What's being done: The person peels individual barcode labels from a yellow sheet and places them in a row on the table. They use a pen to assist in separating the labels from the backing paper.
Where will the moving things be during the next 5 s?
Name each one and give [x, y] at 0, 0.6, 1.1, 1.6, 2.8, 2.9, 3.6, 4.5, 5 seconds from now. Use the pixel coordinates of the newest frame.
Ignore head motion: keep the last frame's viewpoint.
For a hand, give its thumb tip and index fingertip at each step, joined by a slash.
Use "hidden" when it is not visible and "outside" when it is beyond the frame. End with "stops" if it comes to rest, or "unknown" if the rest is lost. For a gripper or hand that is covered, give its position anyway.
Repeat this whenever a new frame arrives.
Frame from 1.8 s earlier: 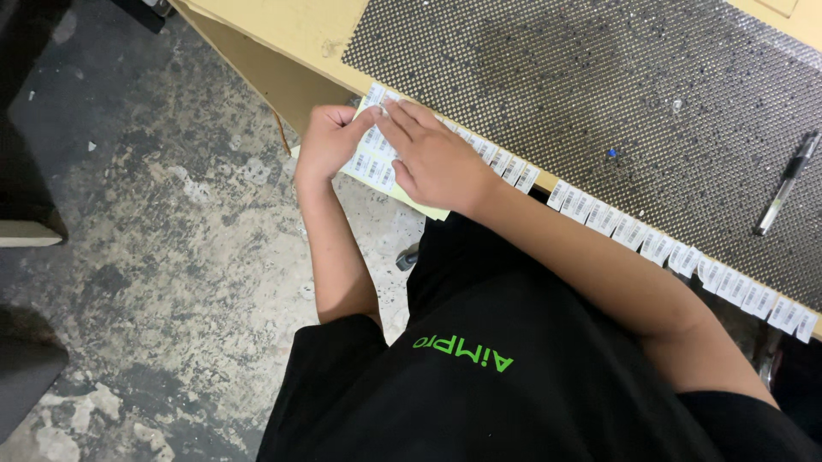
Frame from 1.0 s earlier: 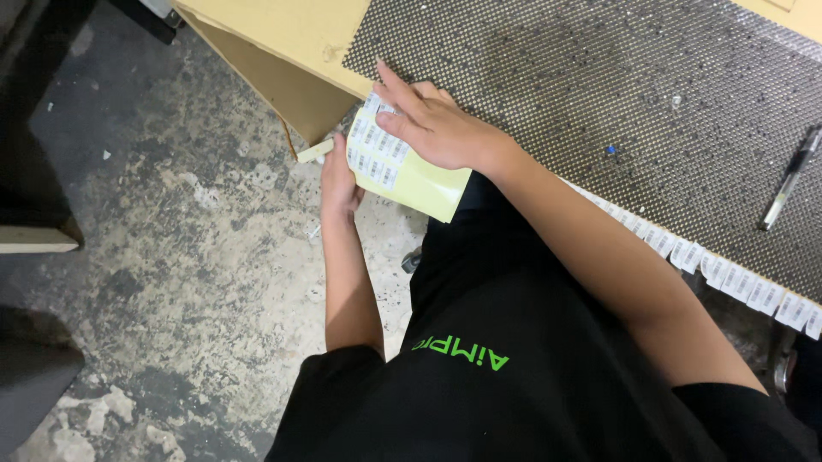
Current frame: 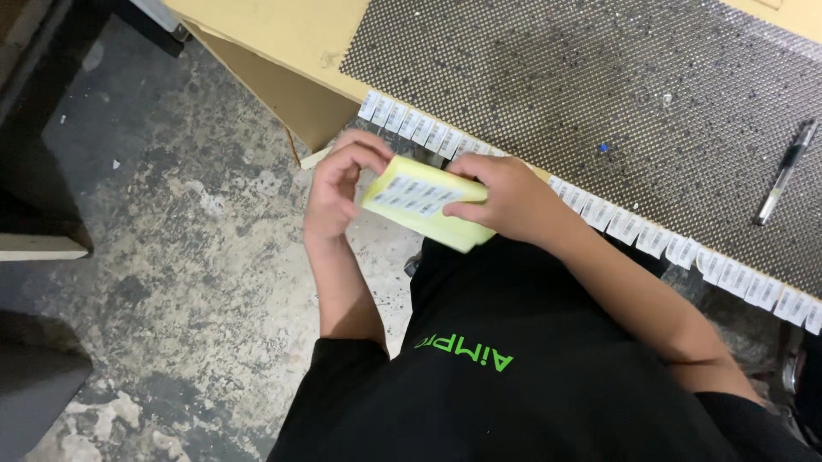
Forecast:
yellow label backing sheet: [428, 205] [433, 214] [416, 212] [428, 210] [362, 202] [347, 176] [357, 145] [355, 152] [349, 162]
row of white barcode labels: [424, 189] [428, 173] [414, 167] [421, 160] [333, 147] [314, 120] [333, 82] [326, 81] hidden
row of white barcode labels: [408, 204] [413, 199] [404, 195] [416, 195] [335, 178] [319, 153] [333, 118] [337, 122] [330, 127]
left hand: [354, 212]/[391, 171] [407, 182]/[386, 199] [407, 180]/[394, 182] [410, 185]/[381, 201] [339, 168]/[329, 172] [313, 138]/[307, 142] [334, 105]/[329, 108] [329, 106]/[333, 109] [329, 105]/[302, 130]
right hand: [441, 224]/[448, 189] [449, 208]/[478, 222] [441, 201]/[443, 190] [448, 198]/[468, 217] [415, 207]/[414, 216] [426, 202]/[426, 212] [447, 143]/[448, 139] [379, 142]/[352, 83] [344, 154]/[308, 95]

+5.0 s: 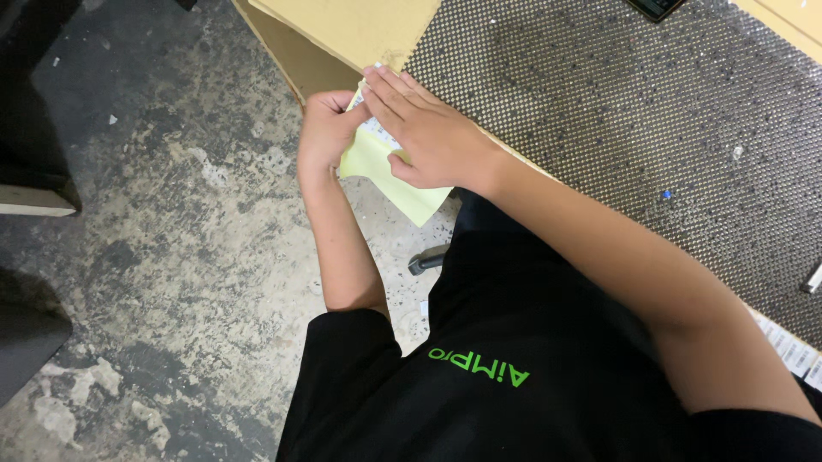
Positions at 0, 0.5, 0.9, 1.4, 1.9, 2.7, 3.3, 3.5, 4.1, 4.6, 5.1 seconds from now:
yellow label backing sheet: [393, 169] [398, 179] [398, 190] [385, 177] [403, 207] [406, 250] [400, 225] [396, 218] [382, 221] [381, 232] [369, 228]
row of white barcode labels: [378, 130] [366, 117] [363, 141] [335, 155] [366, 188] [368, 214] [372, 167] [366, 157] [352, 149] [344, 158] [340, 153]
left hand: [380, 106]/[349, 130] [388, 129]/[380, 106] [375, 151]/[373, 134] [355, 173]/[320, 135] [373, 199]/[351, 165] [375, 211]/[361, 197] [369, 173]/[357, 180] [359, 170]/[347, 173] [336, 156]/[332, 176] [357, 172]/[349, 174] [340, 165]/[339, 173]
right hand: [391, 163]/[364, 96] [385, 164]/[362, 82] [362, 175]/[357, 84] [400, 172]/[378, 107] [412, 187]/[410, 172] [418, 214]/[422, 208] [421, 182]/[435, 188] [413, 177]/[426, 184] [393, 189]/[404, 184] [384, 185]/[392, 186] [395, 189]/[402, 188]

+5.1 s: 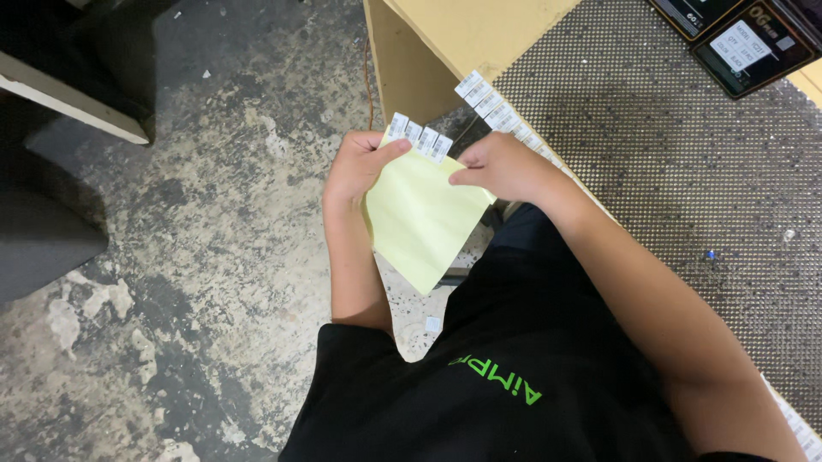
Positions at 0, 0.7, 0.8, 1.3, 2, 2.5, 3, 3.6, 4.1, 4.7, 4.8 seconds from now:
yellow label backing sheet: [421, 213] [403, 152] [410, 144] [429, 139] [430, 137] [428, 139] [428, 143] [405, 191] [416, 235] [404, 200] [411, 185]
row of white barcode labels: [420, 137] [404, 81] [411, 73] [442, 61] [447, 60] [440, 58] [442, 61] stops
left hand: [413, 150]/[409, 157] [399, 89]/[390, 102] [407, 82]/[375, 99] [436, 71]/[409, 87] [438, 69]/[438, 81] [441, 65]/[434, 80] [441, 65]/[417, 79] [410, 137]/[411, 136] [413, 197]/[414, 197] [387, 124]/[452, 101] [391, 111]/[445, 89]
right hand: [455, 184]/[460, 186] [555, 134]/[554, 146] [556, 137]/[553, 147] [529, 127]/[523, 127] [509, 131]/[505, 120] [454, 114]/[445, 50] [414, 75]/[411, 30] [419, 27]/[401, 3] outside [443, 141]/[448, 63] [450, 141]/[457, 63]

